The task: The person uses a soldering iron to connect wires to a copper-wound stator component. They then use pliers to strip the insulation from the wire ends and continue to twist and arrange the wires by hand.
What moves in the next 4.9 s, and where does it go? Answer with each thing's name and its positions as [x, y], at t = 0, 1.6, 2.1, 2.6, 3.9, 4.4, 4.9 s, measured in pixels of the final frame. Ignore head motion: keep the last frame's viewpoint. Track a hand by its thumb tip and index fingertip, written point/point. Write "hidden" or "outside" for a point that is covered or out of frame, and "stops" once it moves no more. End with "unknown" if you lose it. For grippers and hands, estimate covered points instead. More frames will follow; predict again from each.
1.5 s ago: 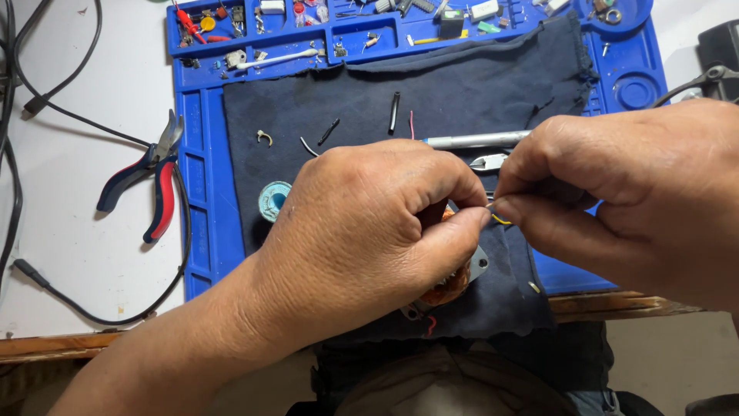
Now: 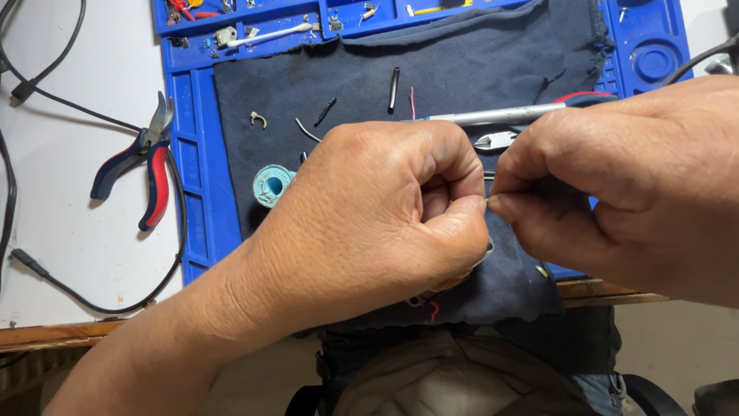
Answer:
copper-wound stator with lead wires: [446, 263] [451, 240] [454, 250] [455, 256] [448, 248] [445, 253] [446, 254]
left hand: [457, 215]/[460, 224] [468, 219]/[460, 199] [459, 216]/[452, 213] [462, 216]/[463, 215] [485, 219]/[495, 224] [486, 225]/[499, 228] [479, 225]/[494, 232]

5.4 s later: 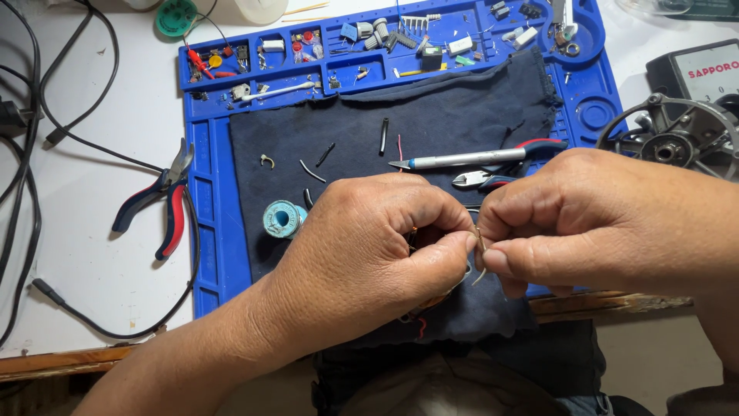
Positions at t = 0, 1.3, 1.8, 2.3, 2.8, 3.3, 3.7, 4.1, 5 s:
side cutters with red and navy handles: [490, 177] [490, 177] [490, 177] [490, 177] [490, 177] [490, 177] [490, 177] [496, 178] [507, 311]
black cable with yellow and white leads: [473, 209] [480, 209] [490, 206] [489, 200] stops
left hand: [460, 244]/[465, 251] [467, 241]/[468, 248] [466, 239]/[470, 248] [462, 243]/[463, 252] [454, 247]/[454, 256] [442, 244]/[441, 269] [454, 249]/[455, 258] [452, 241]/[454, 260] [464, 253]/[467, 260]
right hand: [488, 261]/[515, 287] [509, 254]/[513, 270] [531, 227]/[527, 226] [613, 106]/[599, 112] [644, 266]/[632, 251] [639, 275]/[635, 260] [536, 170]/[548, 163] [519, 187]/[545, 174] [529, 351]/[486, 354]

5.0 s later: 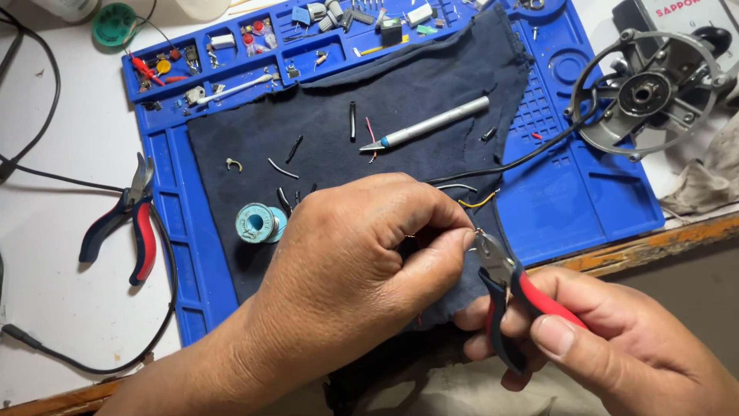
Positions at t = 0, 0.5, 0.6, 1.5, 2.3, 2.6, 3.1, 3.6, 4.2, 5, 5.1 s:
side cutters with red and navy handles: [513, 289] [509, 286] [508, 285] [512, 295] [553, 197] [556, 199] [560, 202] stops
left hand: [460, 235]/[463, 242] [464, 235]/[467, 245] [465, 237]/[467, 247] [466, 244]/[467, 256] [443, 214]/[446, 222] [433, 225]/[438, 238] [436, 218]/[447, 227] [449, 219]/[451, 212] [438, 219]/[441, 218] [420, 232]/[425, 236] [419, 235]/[426, 240]
right hand: [541, 327]/[497, 336] [541, 320]/[497, 324] [535, 318]/[483, 312] [511, 308]/[505, 345] [574, 213]/[576, 187] [479, 207]/[444, 184] [466, 216]/[465, 193] [481, 226]/[470, 208] [466, 211]/[470, 190] [467, 164]/[462, 145] [456, 155]/[452, 142]

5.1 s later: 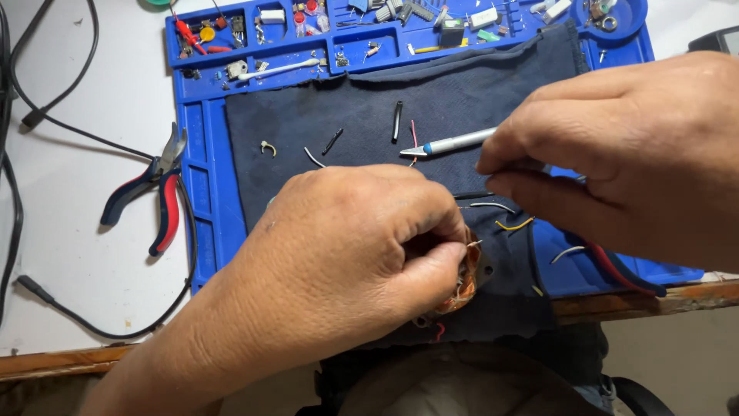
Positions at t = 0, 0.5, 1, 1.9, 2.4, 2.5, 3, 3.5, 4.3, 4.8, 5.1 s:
copper-wound stator with lead wires: [448, 283] [453, 262] [439, 271] [433, 263] [430, 263] [431, 262] [439, 268] [434, 264] stops
left hand: [446, 257]/[451, 261] [439, 240]/[443, 251] [428, 230]/[431, 241] [449, 187]/[459, 196] [450, 191]/[456, 204] [454, 192]/[460, 205] [449, 195]/[456, 202] [458, 194]/[460, 203] stops
right hand: [495, 179]/[492, 165] [483, 212]/[473, 191] [450, 213]/[450, 203] [481, 174]/[474, 174] [482, 181]/[465, 156] [478, 180]/[470, 162] [503, 169]/[516, 201] [487, 187]/[490, 165] [497, 192]/[504, 195] [497, 188]/[484, 171] [490, 188]/[496, 182]

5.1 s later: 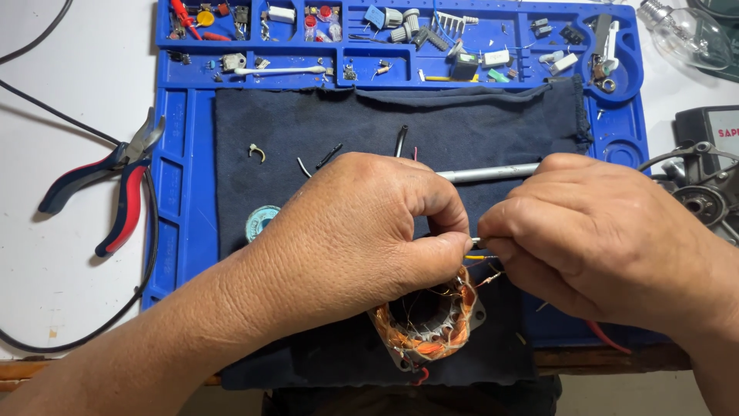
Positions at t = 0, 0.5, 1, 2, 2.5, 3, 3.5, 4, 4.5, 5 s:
copper-wound stator with lead wires: [425, 312] [422, 312] [423, 313] [423, 317] [423, 314] [425, 315] [425, 312] [426, 313] [424, 318] [432, 327]
left hand: [456, 243]/[456, 252] [456, 246]/[455, 255] [448, 246]/[449, 259] [449, 254]/[456, 256] [442, 243]/[451, 249] [439, 247]/[452, 250] [437, 240]/[447, 244] [449, 253]/[466, 258] [447, 248]/[470, 255] [485, 302]/[474, 271]
right hand: [490, 240]/[495, 234] [488, 245]/[489, 225] [518, 198]/[516, 191] [492, 283]/[485, 254] [476, 259]/[486, 260] [474, 270]/[473, 254] [478, 266]/[481, 248] [489, 280]/[483, 259] [503, 298]/[490, 253] [523, 237]/[507, 202]

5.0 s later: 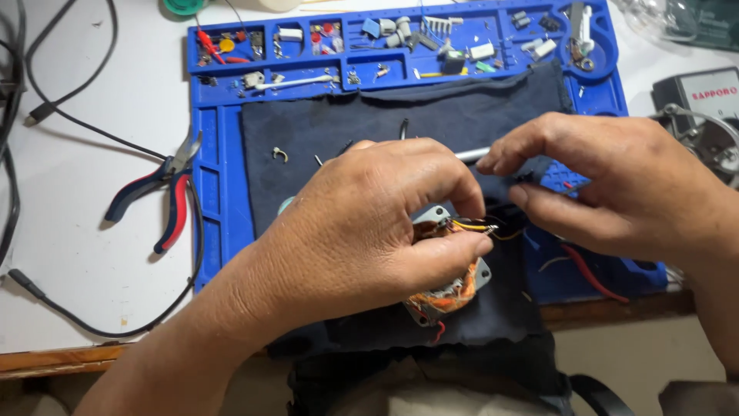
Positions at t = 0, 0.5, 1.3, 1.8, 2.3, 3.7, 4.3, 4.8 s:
black cable with yellow and white leads: [507, 202] [507, 202] [507, 202] [507, 202] [466, 215] [476, 210] stops
left hand: [481, 245]/[470, 221] [459, 237]/[457, 221] [438, 258]/[459, 206] [446, 265]/[458, 205] [431, 252]/[454, 215] [454, 230]/[466, 228] [480, 273]/[446, 209] [440, 229]/[450, 208]
right hand: [516, 198]/[499, 169] [501, 232]/[490, 209] [508, 219]/[507, 195] [507, 209]/[507, 190] [483, 230]/[482, 219] [485, 214]/[485, 212] stops

